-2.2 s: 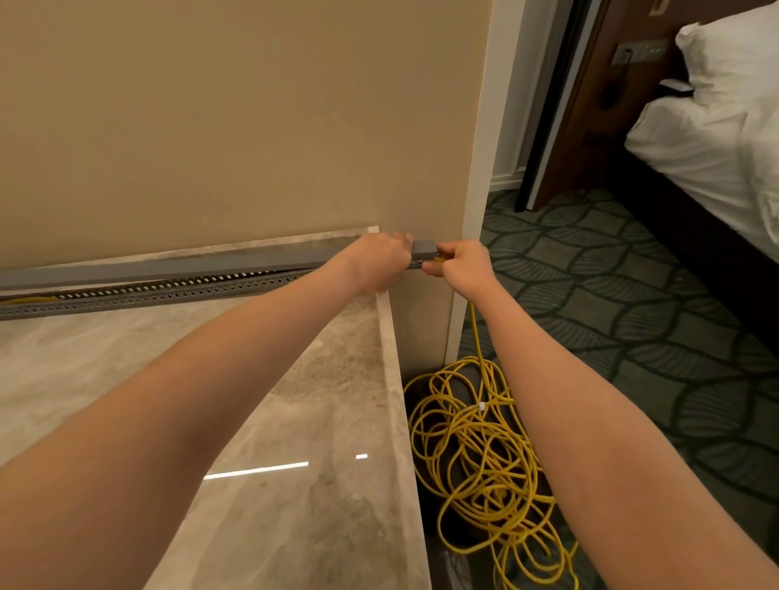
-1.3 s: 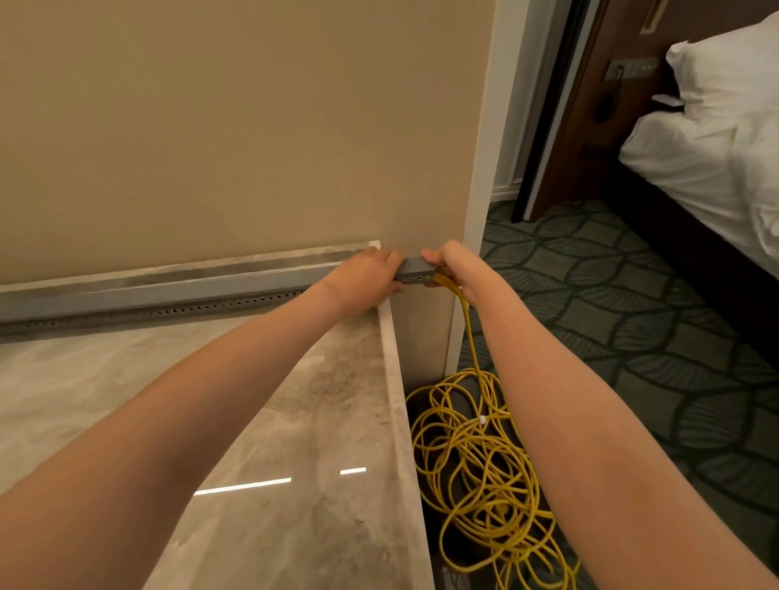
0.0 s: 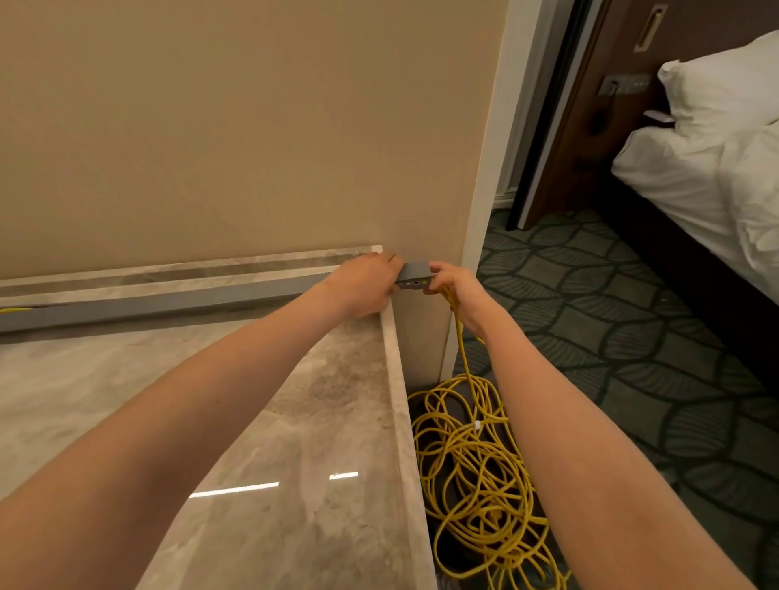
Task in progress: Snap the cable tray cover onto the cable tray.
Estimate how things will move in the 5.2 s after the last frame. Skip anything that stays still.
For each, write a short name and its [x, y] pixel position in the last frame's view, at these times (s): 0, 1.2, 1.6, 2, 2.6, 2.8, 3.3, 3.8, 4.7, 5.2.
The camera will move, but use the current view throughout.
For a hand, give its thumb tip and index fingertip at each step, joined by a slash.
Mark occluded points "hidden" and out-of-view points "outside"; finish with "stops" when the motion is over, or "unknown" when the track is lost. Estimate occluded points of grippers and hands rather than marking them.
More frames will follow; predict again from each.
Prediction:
long gray cable tray cover: [207, 296] [196, 293] [194, 288] [196, 290] [205, 276] [204, 274] [204, 276] [194, 278] [186, 281] [178, 282]
gray slotted cable tray: [207, 313] [196, 307] [175, 309] [190, 309] [185, 304] [191, 304] [204, 303] [194, 305] [188, 308] [179, 309]
left hand: [394, 279]/[394, 264] [399, 273]/[400, 265] [388, 274]/[387, 272] [398, 275]/[398, 269] [386, 277]/[390, 273] [386, 277]/[391, 273] [381, 280]/[393, 259] [379, 277]/[391, 255] [375, 273]/[387, 248] [340, 284]/[338, 263]
right hand: [419, 286]/[416, 272] [417, 285]/[416, 268] [416, 285]/[419, 270] [418, 285]/[419, 269] [417, 287]/[421, 262] [415, 286]/[416, 262] [404, 285]/[408, 270] [421, 265]/[410, 276] [416, 272]/[408, 281] [412, 262]/[408, 277]

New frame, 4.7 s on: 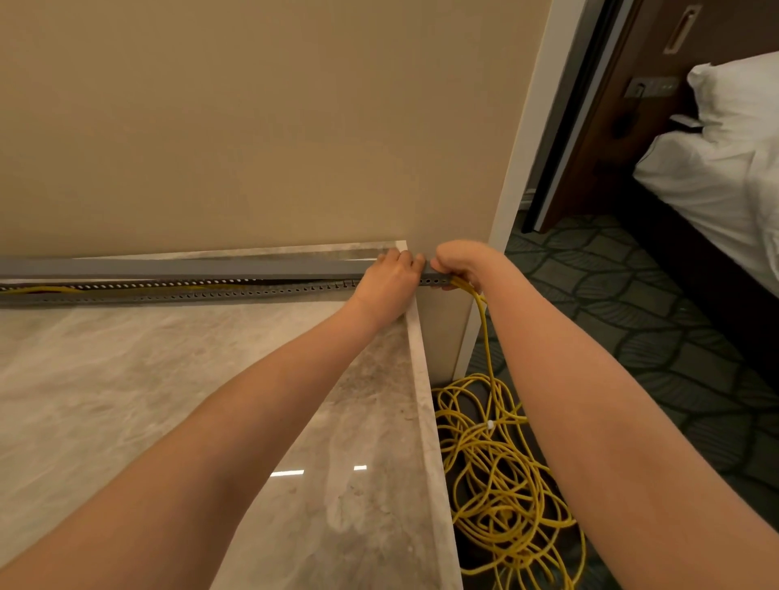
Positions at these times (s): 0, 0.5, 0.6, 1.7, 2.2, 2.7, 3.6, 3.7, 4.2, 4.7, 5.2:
long gray cable tray cover: [219, 268] [210, 269] [207, 269] [200, 270] [202, 274] [197, 274] [213, 274] [211, 272] [224, 268] [219, 264] [213, 258]
gray slotted cable tray: [219, 294] [211, 295] [208, 294] [201, 294] [203, 299] [199, 300] [214, 300] [212, 299] [224, 295] [220, 293] [214, 288]
left hand: [401, 268]/[413, 244] [365, 278]/[363, 257] [361, 279]/[362, 256] [376, 261]/[385, 265] [375, 310]/[379, 285] [392, 274]/[395, 261] [359, 299]/[369, 277] [389, 287]/[380, 270] [369, 307]/[386, 279] [371, 293]/[376, 267] [376, 280]/[375, 270]
right hand: [441, 268]/[433, 277] [438, 258]/[433, 273] [435, 259]/[431, 276] [419, 265]/[431, 277] [415, 266]/[419, 280] [412, 285]/[411, 271] [412, 280]/[413, 268] [411, 280]/[415, 267] [420, 279]/[414, 250] [427, 282]/[422, 263] [414, 262]/[415, 266]

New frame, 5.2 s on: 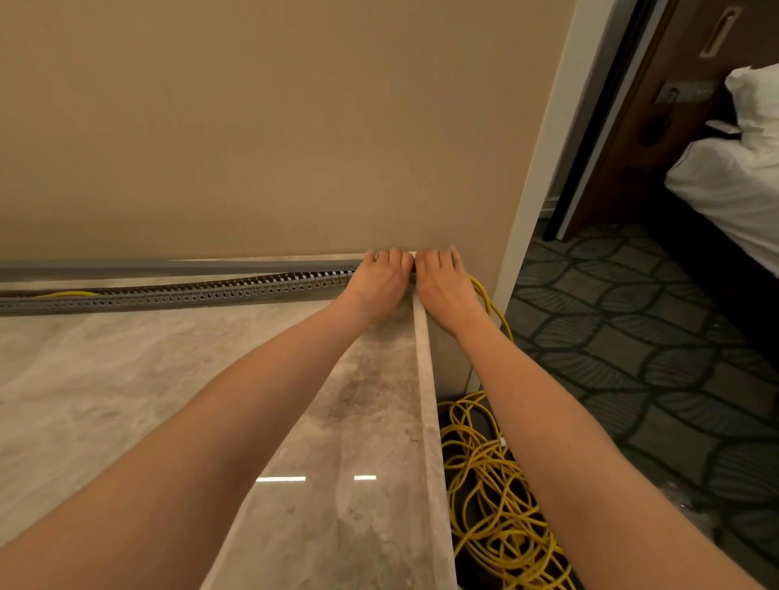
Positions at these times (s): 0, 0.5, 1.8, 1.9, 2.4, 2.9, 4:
long gray cable tray cover: [225, 266] [232, 261] [213, 273] [210, 273] [168, 275] [165, 276] [136, 290]
gray slotted cable tray: [225, 296] [233, 289] [214, 299] [212, 300] [172, 301] [169, 302] [139, 305]
left hand: [388, 291]/[387, 281] [389, 292]/[384, 294] [369, 281]/[373, 261] [366, 282]/[370, 267] [321, 284]/[322, 263] [310, 292]/[313, 280] [245, 286]/[249, 267]
right hand: [426, 274]/[427, 278] [437, 274]/[441, 288] [443, 284]/[435, 249] [425, 282]/[418, 267] [346, 286]/[354, 276] [352, 288]/[347, 263] [262, 290]/[267, 271]

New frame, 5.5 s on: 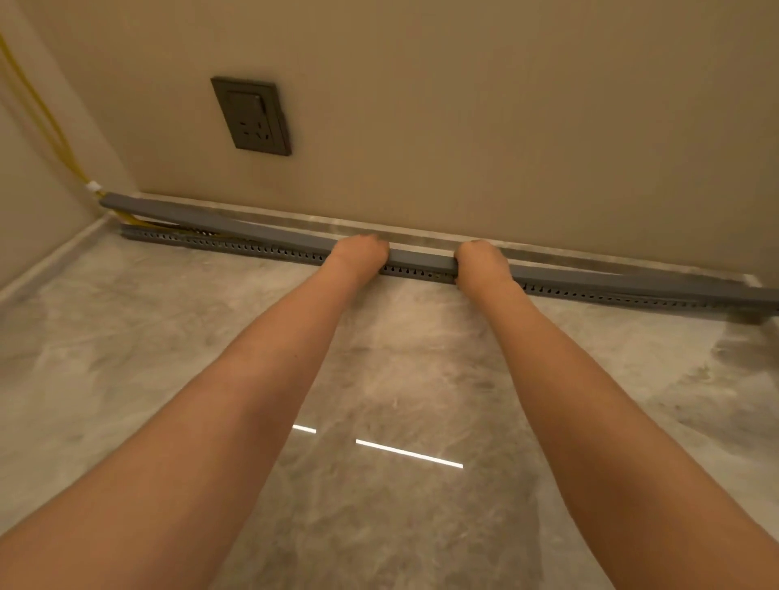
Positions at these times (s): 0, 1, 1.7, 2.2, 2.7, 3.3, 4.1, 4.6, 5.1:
long gray cable tray cover: [414, 259] [355, 254] [363, 258] [356, 249] [355, 251] [334, 247] [317, 250] [311, 248] [296, 244]
gray slotted cable tray: [414, 273] [357, 267] [364, 270] [370, 267] [374, 267] [341, 263] [327, 265] [327, 265] [297, 260]
left hand: [368, 251]/[374, 242] [303, 252]/[308, 244] [277, 248]/[281, 237] [234, 240]/[243, 230] [237, 244]/[244, 231] [202, 242]/[205, 227] [195, 248]/[204, 230] [143, 239]/[156, 224] [153, 245]/[171, 220]
right hand: [469, 270]/[464, 269] [389, 258]/[386, 259] [296, 246]/[293, 243] [293, 244]/[297, 243] [265, 243]/[280, 239] [231, 240]/[248, 235] [217, 243]/[232, 240] [201, 242]/[217, 234] [166, 231]/[182, 222]

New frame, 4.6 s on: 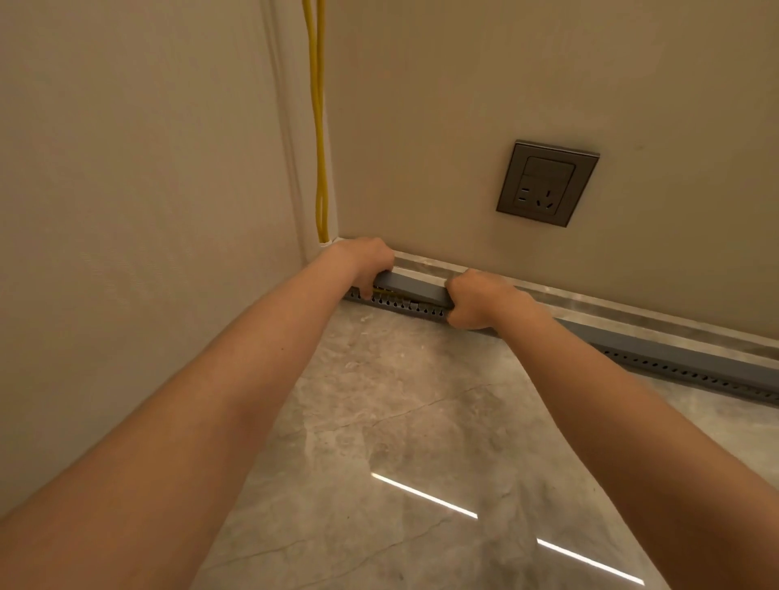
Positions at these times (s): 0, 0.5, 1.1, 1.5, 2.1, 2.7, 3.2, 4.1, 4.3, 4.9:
long gray cable tray cover: [590, 335] [558, 324] [542, 323] [538, 324] [535, 324] [536, 326] [531, 325] [532, 324] [532, 324] [549, 330]
gray slotted cable tray: [621, 360] [559, 343] [543, 339] [539, 339] [537, 339] [537, 341] [532, 340] [534, 339] [533, 339] [589, 354]
left hand: [370, 296]/[376, 278] [374, 302]/[388, 275] [353, 286]/[336, 258] [357, 295]/[367, 261] [370, 294]/[360, 276] [357, 287]/[359, 285] [360, 295]/[357, 285] [362, 295]/[371, 281] [362, 303]/[373, 284] [370, 289]/[368, 281]
right hand: [445, 309]/[450, 298] [396, 290]/[405, 279] [397, 296]/[410, 292] [395, 299]/[407, 293] [387, 294]/[394, 283] [390, 301]/[398, 292] [374, 300]/[384, 288] [376, 297]/[381, 292] [371, 307]/[380, 296] [381, 289]/[392, 281]

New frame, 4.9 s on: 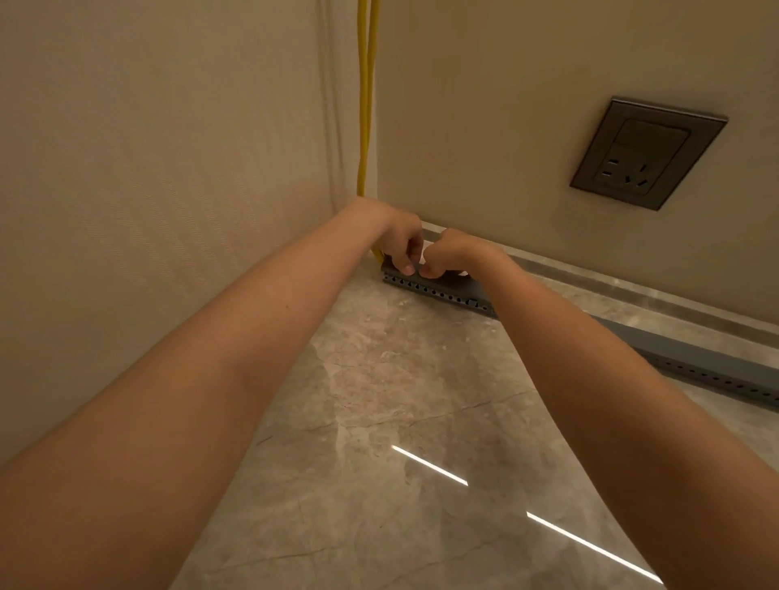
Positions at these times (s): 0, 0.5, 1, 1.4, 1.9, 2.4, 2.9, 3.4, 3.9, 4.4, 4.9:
long gray cable tray cover: [621, 332] [630, 333] [630, 334] [633, 333] [694, 355] [679, 347] [672, 348] [663, 346] [645, 341] [616, 335] [606, 332]
gray slotted cable tray: [669, 366] [678, 369] [678, 366] [693, 373] [749, 392] [728, 383] [715, 380] [713, 383] [690, 375] [615, 351] [605, 349]
left hand: [412, 270]/[409, 260] [411, 271]/[414, 261] [409, 267]/[410, 262] [409, 268]/[410, 264] [409, 268]/[410, 262] [410, 271]/[418, 267] [408, 272]/[417, 271] [412, 274]/[422, 268] [413, 272]/[429, 264] [409, 273]/[418, 261] [397, 281]/[406, 268]
right hand: [424, 271]/[436, 261] [423, 272]/[439, 265] [421, 274]/[434, 265] [424, 273]/[444, 271] [438, 276]/[464, 272] [447, 278]/[451, 275] [441, 278]/[438, 271] [435, 276]/[441, 273] [436, 275]/[453, 262] [416, 289]/[425, 274] [417, 292]/[429, 272]

